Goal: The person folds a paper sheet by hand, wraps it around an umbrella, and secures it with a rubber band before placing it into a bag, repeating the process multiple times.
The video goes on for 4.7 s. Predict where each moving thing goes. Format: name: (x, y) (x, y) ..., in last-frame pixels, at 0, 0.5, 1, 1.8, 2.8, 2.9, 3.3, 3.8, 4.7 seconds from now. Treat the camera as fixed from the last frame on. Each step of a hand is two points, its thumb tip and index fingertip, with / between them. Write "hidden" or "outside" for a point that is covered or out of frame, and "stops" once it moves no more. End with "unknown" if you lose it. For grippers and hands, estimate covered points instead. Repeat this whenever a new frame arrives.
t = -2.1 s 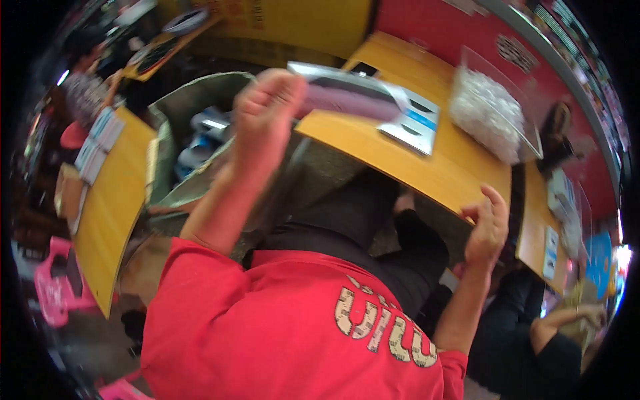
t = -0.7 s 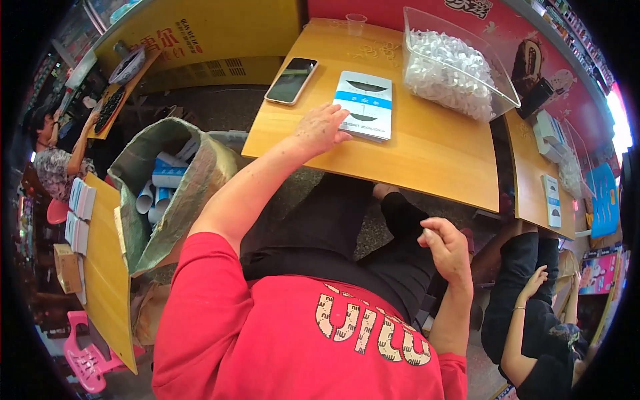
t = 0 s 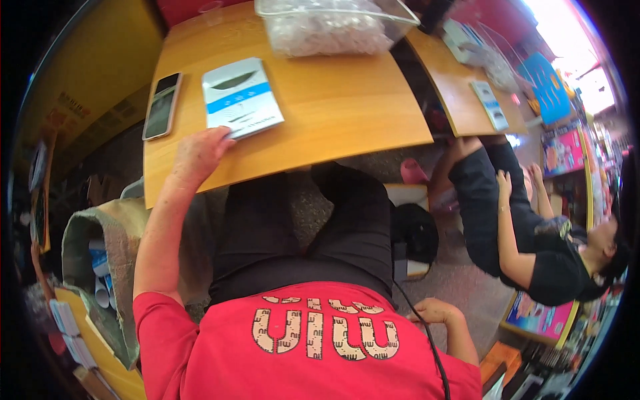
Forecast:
printed paper umbrella sleeve: (240, 97) (240, 101) (227, 74) (265, 115) (302, 127) stops
left hand: (232, 142)/(227, 136) (224, 142)/(223, 136) (203, 103)/(202, 102) (224, 142)/(231, 142) (263, 168)/(269, 169) stops
right hand: (409, 316)/(417, 322) (385, 320)/(391, 328) (476, 247)/(451, 225) (274, 155)/(266, 127) (273, 165)/(277, 163) (274, 165)/(279, 164) (278, 169)/(283, 168) (277, 166)/(283, 166) (294, 158)/(278, 136)

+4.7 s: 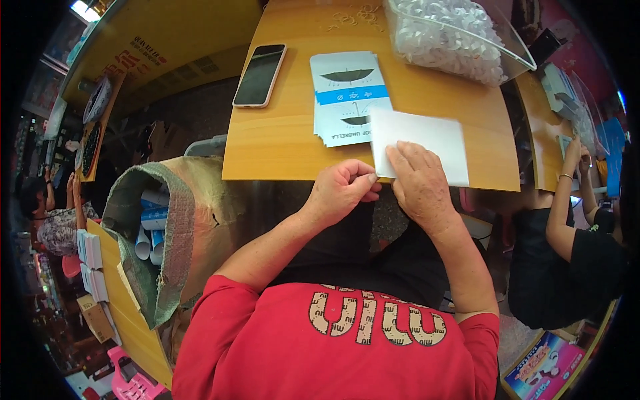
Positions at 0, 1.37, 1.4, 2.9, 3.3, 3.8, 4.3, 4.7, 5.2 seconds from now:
printed paper umbrella sleeve: (420, 144) (404, 206) (404, 209) (399, 212) (399, 212) (395, 213) (382, 209) (377, 218) (377, 226)
left hand: (373, 177)/(375, 178) (376, 213)/(384, 202) (375, 213)/(382, 199) (380, 221)/(391, 208) (382, 222)/(392, 208) (380, 221)/(387, 206) (364, 205)/(369, 190) (358, 210)/(365, 196) (356, 218)/(366, 204)
right hand: (402, 173)/(394, 146) (434, 200)/(443, 181) (433, 201)/(441, 179) (424, 219)/(436, 195) (423, 220)/(435, 195) (419, 219)/(430, 196) (432, 220)/(434, 199) (425, 241)/(422, 231) (419, 263)/(414, 256)

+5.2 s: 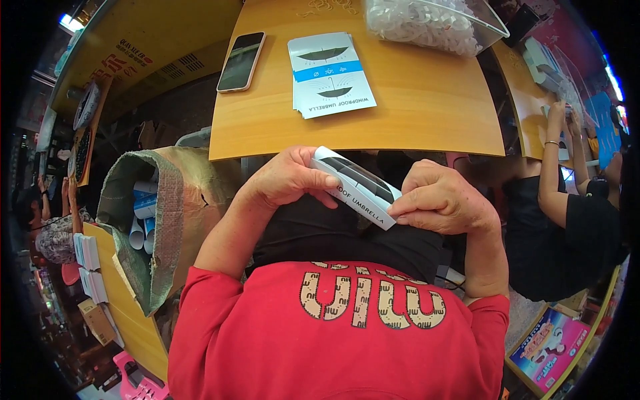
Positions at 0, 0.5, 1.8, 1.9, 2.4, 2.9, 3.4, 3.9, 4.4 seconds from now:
printed paper umbrella sleeve: (357, 187) (362, 199) (364, 164) (366, 160) (371, 160) (376, 158) (374, 169) (380, 188) (340, 69)
white adhesive backing strip: hidden hidden (335, 147) (335, 146) (346, 161) (360, 152) (367, 165) (448, 48) hidden
left hand: (336, 180)/(346, 169) (346, 189)/(356, 178) (344, 163)/(351, 150) (345, 159)/(352, 148) (351, 162)/(358, 147) (354, 159)/(363, 148) (354, 165)/(365, 161) (362, 169)/(370, 177) (314, 71)/(334, 71)
right hand: (403, 222)/(397, 213) (396, 217)/(398, 217) (427, 154)/(426, 144) (417, 170)/(421, 158) (419, 163)/(424, 160) (424, 161)/(429, 141) (405, 173)/(406, 143) (452, 47)/(453, 37) (374, 32)/(390, 4)

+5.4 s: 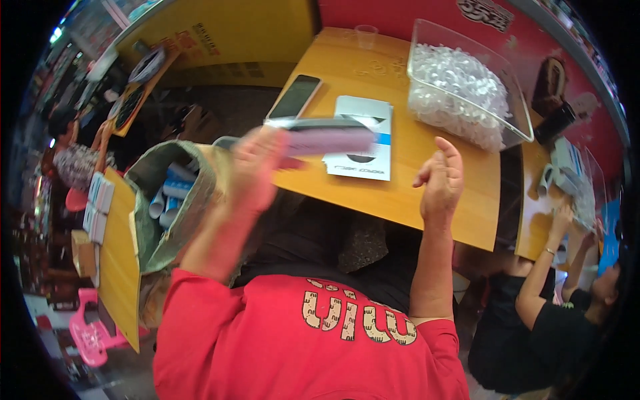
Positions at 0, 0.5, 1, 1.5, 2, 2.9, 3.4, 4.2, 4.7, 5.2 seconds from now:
printed paper umbrella sleeve: (320, 137) (165, 208) hidden hidden hidden hidden hidden hidden hidden hidden
printed paper umbrella sleeve: (364, 138) (364, 138) (364, 138) (364, 138) (364, 138) (350, 126) (346, 120) (428, 197) (429, 197) (433, 198)
left hand: (280, 132)/(293, 134) (167, 203)/(159, 211) (199, 201)/(196, 186) (185, 170)/(172, 156) (342, 176)/(346, 165) (331, 148)/(331, 124) (326, 149)/(326, 146) (385, 189)/(387, 193) (383, 198)/(390, 196) (386, 204)/(394, 196)
right hand: (436, 154)/(435, 143) (426, 179)/(422, 171) (384, 184)/(380, 179) (387, 192)/(382, 188) (410, 200)/(407, 196) (383, 155)/(384, 145) (396, 168)/(393, 160) (401, 206)/(401, 200) (394, 206)/(396, 207) (392, 207)/(397, 211)

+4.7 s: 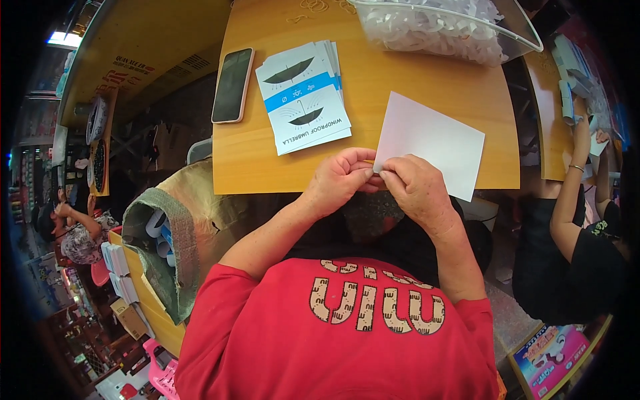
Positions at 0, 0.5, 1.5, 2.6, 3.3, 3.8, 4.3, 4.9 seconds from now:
printed paper umbrella sleeve: (430, 145) (436, 146) (404, 156) (403, 186) (388, 204) (387, 190) (402, 188) (416, 191)
left hand: (373, 166)/(382, 159) (379, 174)/(386, 159) (342, 140)/(379, 155) (361, 219)/(363, 181) (343, 180)/(355, 185) (354, 173)/(369, 175) (371, 213)/(385, 200) (386, 223)/(400, 202)
right hand: (389, 173)/(393, 172) (388, 174)/(396, 176) (423, 190)/(421, 182) (445, 178)/(442, 175) (417, 220)/(423, 207) (414, 230)/(425, 205) (428, 187)/(449, 161) (452, 176)/(458, 163)

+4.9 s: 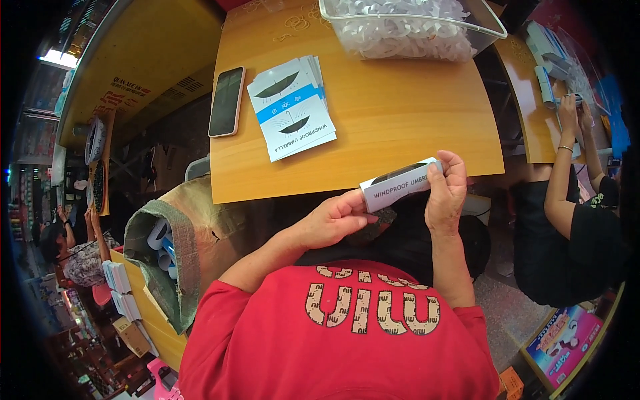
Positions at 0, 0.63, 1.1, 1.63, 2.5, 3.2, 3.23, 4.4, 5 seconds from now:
printed paper umbrella sleeve: (401, 184) (390, 188) (387, 187) (383, 188) (361, 194) (363, 210) stops
left hand: (373, 213)/(386, 194) (368, 191)/(381, 181) (362, 192)/(377, 182) (366, 195)/(373, 183) (339, 188)/(347, 177) (344, 200)/(352, 188) (345, 201)/(354, 189) stops
right hand: (433, 166)/(439, 153) (424, 181)/(425, 163) (421, 185)/(424, 165) (417, 186)/(424, 168) (414, 203)/(410, 193) (404, 239)/(401, 238) (403, 237)/(400, 238) (397, 246)/(398, 243) (395, 251)/(395, 248)

